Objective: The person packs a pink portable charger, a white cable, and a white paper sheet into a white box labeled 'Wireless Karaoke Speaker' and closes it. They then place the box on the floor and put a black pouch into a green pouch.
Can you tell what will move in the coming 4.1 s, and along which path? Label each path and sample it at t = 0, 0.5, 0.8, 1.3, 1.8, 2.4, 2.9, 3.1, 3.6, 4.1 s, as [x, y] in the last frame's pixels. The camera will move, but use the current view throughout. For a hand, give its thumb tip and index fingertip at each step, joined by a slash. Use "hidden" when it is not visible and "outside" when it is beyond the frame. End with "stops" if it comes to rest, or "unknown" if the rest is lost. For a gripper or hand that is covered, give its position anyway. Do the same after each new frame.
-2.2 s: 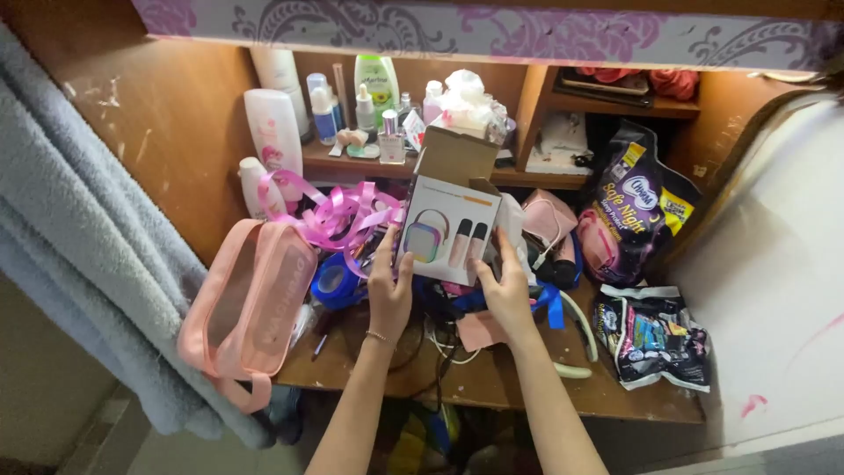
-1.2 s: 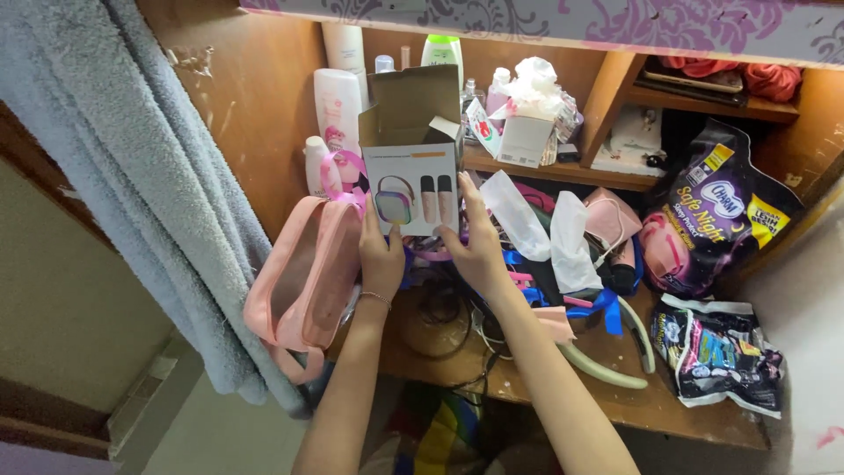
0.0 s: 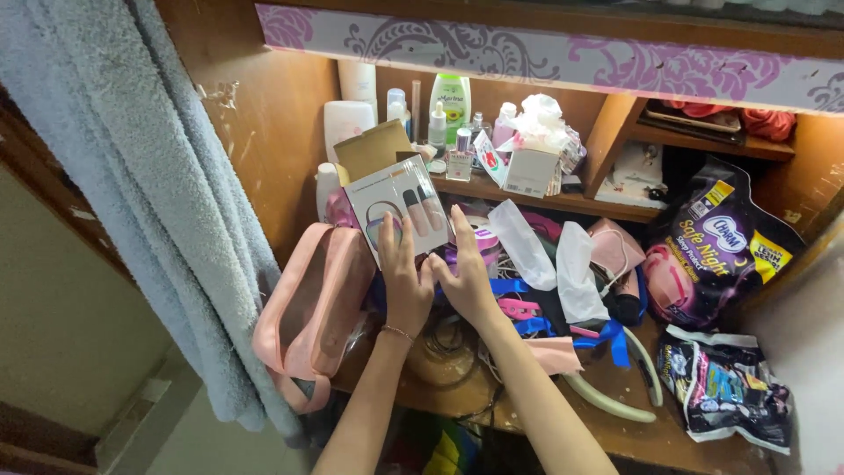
short white cable: [617, 261] [617, 261] [617, 261] [617, 261] [617, 261] [635, 251] [627, 246] [626, 243] [631, 235] [675, 215]
left hand: [427, 256]/[408, 217] [447, 265]/[440, 228] [478, 272]/[480, 239] [523, 295]/[531, 266] [546, 309]/[555, 283] [584, 320]/[610, 294] [576, 327]/[592, 305] [570, 325]/[586, 304] [560, 321]/[575, 296] [569, 302]/[563, 258]
right hand: [434, 258]/[453, 208] [453, 263]/[471, 217] [488, 274]/[508, 227] [566, 295]/[599, 252] [589, 292]/[620, 265] [625, 271]/[635, 244] [618, 256]/[626, 250] [616, 255]/[630, 247] [634, 243]/[641, 243] [683, 217]/[671, 207]

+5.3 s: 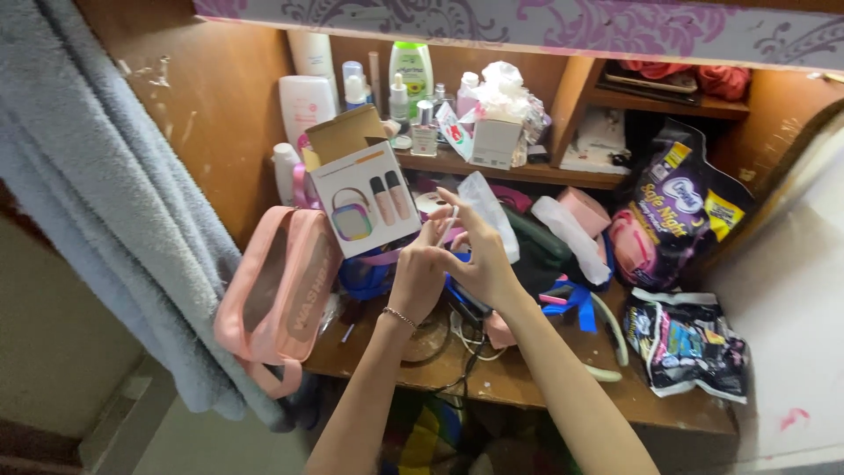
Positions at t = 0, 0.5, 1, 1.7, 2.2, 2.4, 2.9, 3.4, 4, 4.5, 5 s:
white cardboard speaker box: [361, 189] [361, 189] [371, 189] [409, 232] [398, 238] [397, 233] [379, 209] [371, 191] [362, 193] stops
short white cable: [448, 222] [488, 208] [506, 211] [483, 206] [394, 235] [372, 237] hidden hidden hidden hidden hidden
white translucent sleeve: [571, 239] [571, 239] [571, 239] [571, 239] [571, 239] [571, 239] [571, 239] [571, 239] [571, 239] [561, 222] [570, 221]
left hand: [442, 246]/[456, 216] [383, 196]/[380, 167] [381, 187]/[366, 156] [419, 270]/[421, 256] [389, 284]/[411, 273] [386, 278]/[404, 268] [373, 242]/[391, 215] [369, 197]/[379, 170] [406, 218]/[404, 180] [503, 245]/[510, 213] [535, 253]/[545, 224]
right hand: [426, 247]/[441, 187] [461, 211]/[469, 200] [479, 210]/[490, 196] [455, 205]/[476, 194] [385, 247]/[380, 213] [389, 251]/[383, 206] [422, 230]/[420, 208] [471, 227]/[463, 214] [465, 236]/[456, 222] [569, 246]/[573, 226] [590, 249]/[587, 243]

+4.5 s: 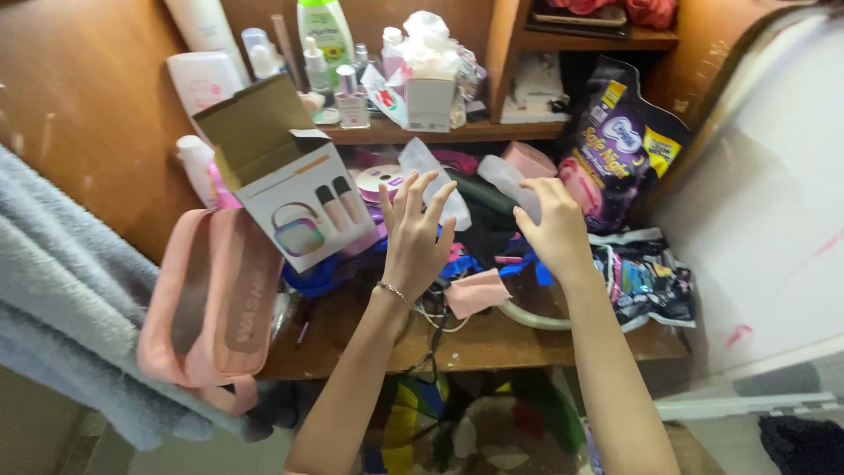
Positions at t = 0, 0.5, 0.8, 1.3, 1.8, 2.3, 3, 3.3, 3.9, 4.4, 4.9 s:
white translucent sleeve: [508, 185] [519, 180] [484, 183] [464, 205] [464, 206] [462, 206] [465, 211] [460, 213] [457, 226] [444, 213] [428, 199]
pink microphone with black head: hidden hidden hidden [534, 221] [545, 215] [571, 198] [515, 150] [490, 170] [464, 187] [446, 216] [430, 205]
left hand: [452, 218]/[453, 183] [487, 220]/[492, 189] [488, 201]/[487, 184] [463, 188]/[461, 190] [470, 193]/[461, 187] [475, 199]/[460, 187] [471, 208]/[462, 185] [478, 211]/[467, 179] [477, 205]/[464, 172] [441, 193]/[446, 165] [439, 183]/[428, 162]
right hand: [519, 208]/[520, 187] [542, 206]/[538, 200] [511, 210]/[507, 204] [543, 208]/[548, 201] [542, 218]/[554, 211] [568, 201]/[581, 194] [526, 133]/[536, 101] [491, 154]/[516, 120] [453, 183]/[461, 153] [435, 189]/[445, 141] [425, 225]/[419, 151]

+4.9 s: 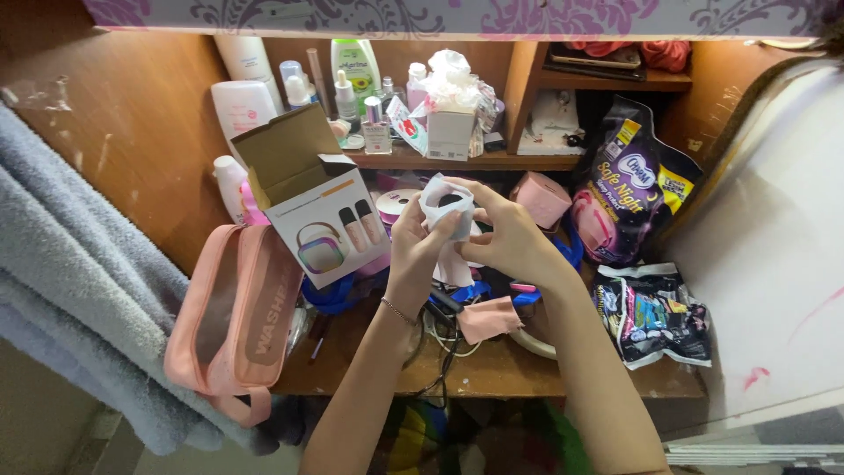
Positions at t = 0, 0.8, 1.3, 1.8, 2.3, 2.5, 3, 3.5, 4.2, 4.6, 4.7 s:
white translucent sleeve: [448, 227] [394, 238] [434, 251] [444, 264] [430, 241] stops
pink microphone with black head: [450, 232] [395, 240] [435, 253] [445, 268] [431, 243] stops
left hand: [459, 211]/[449, 191] [392, 217]/[373, 182] [425, 248]/[425, 220] [440, 255]/[443, 233] [475, 250]/[478, 230] [492, 252]/[497, 231] [512, 254]/[520, 233] [503, 254]/[510, 235] [495, 258]/[504, 239] stops
right hand: [443, 251]/[441, 181] [391, 234]/[390, 184] [429, 238]/[432, 207] [440, 249]/[434, 211] [521, 213]/[518, 201] [547, 217]/[550, 203] [528, 210]/[551, 185] [544, 200]/[551, 193] [525, 200]/[553, 184] [529, 207]/[557, 191] [530, 211]/[556, 194]

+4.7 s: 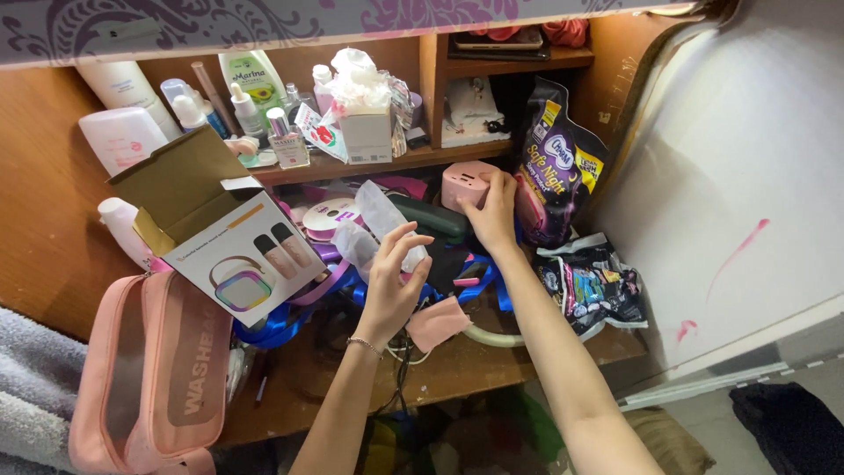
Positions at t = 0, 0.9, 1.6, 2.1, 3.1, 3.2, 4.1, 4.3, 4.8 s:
white cardboard speaker box: [231, 237] [231, 237] [231, 237] [244, 241] [250, 257] [251, 258] [250, 262] [247, 260] [254, 258]
pink portable speaker: [467, 186] [423, 186] [308, 203] [249, 163] [238, 238] [242, 242] [239, 265] [236, 261] [244, 271]
left hand: [427, 257]/[432, 237] [389, 212]/[369, 177] [295, 239]/[227, 199] [171, 226]/[170, 212] [210, 292]/[156, 263] [210, 296]/[143, 263] [198, 305]/[140, 272] [200, 304]/[140, 273] [201, 303]/[145, 268]
right hand: [460, 199]/[483, 179] [415, 230]/[443, 188] [329, 212]/[328, 184] [257, 171]/[251, 129] [227, 269]/[225, 174] [231, 283]/[227, 188] [237, 293]/[219, 254] [231, 290]/[234, 254] [203, 272]/[223, 262]

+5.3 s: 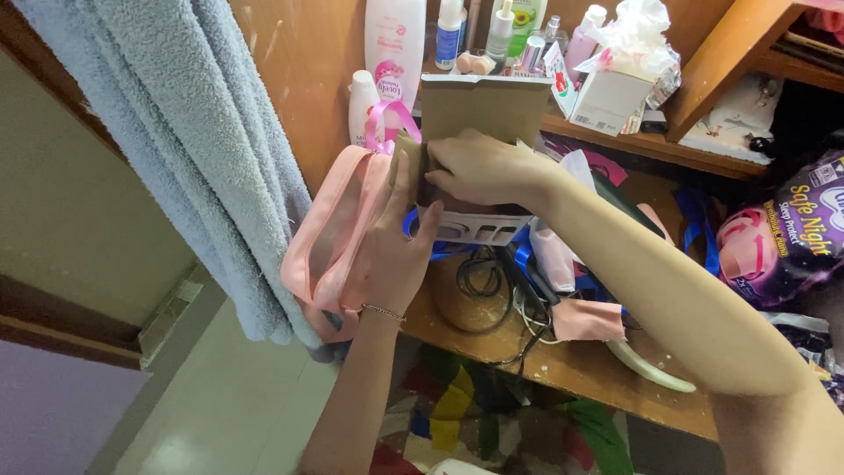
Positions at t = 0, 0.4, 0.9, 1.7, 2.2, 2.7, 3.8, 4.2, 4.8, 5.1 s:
white cardboard speaker box: [477, 182] [471, 183] [462, 173] [460, 165] [460, 165] [460, 165] [460, 165] [460, 165] [463, 168] [454, 174]
white translucent sleeve: [553, 255] [553, 255] [553, 255] [553, 255] [549, 219] [575, 220] [610, 251] [609, 253] [611, 200] [530, 103]
pink microphone with black head: [553, 256] [553, 256] [553, 256] [553, 256] [548, 232] [574, 229] [608, 264] [605, 262] [611, 200] [530, 98]
pink portable speaker: [464, 203] [460, 192] [456, 178] [456, 178] [456, 178] [456, 178] [456, 178] [456, 178] [456, 178] hidden
left hand: [440, 203]/[406, 148] [435, 195]/[399, 140] [442, 184]/[422, 141] [531, 233]/[545, 212] [560, 258]/[573, 238] [575, 257]/[584, 217] [589, 227]/[592, 197] [580, 241]/[605, 225] [504, 201]/[520, 197] [472, 166]/[466, 164]
right hand: [438, 171]/[445, 178] [430, 174]/[432, 177] [459, 163]/[456, 143] [585, 198]/[586, 185] [534, 247]/[564, 207] [552, 236]/[594, 197] [582, 271]/[615, 208] [580, 266]/[617, 202] [617, 184]/[595, 152] [513, 100]/[535, 66]

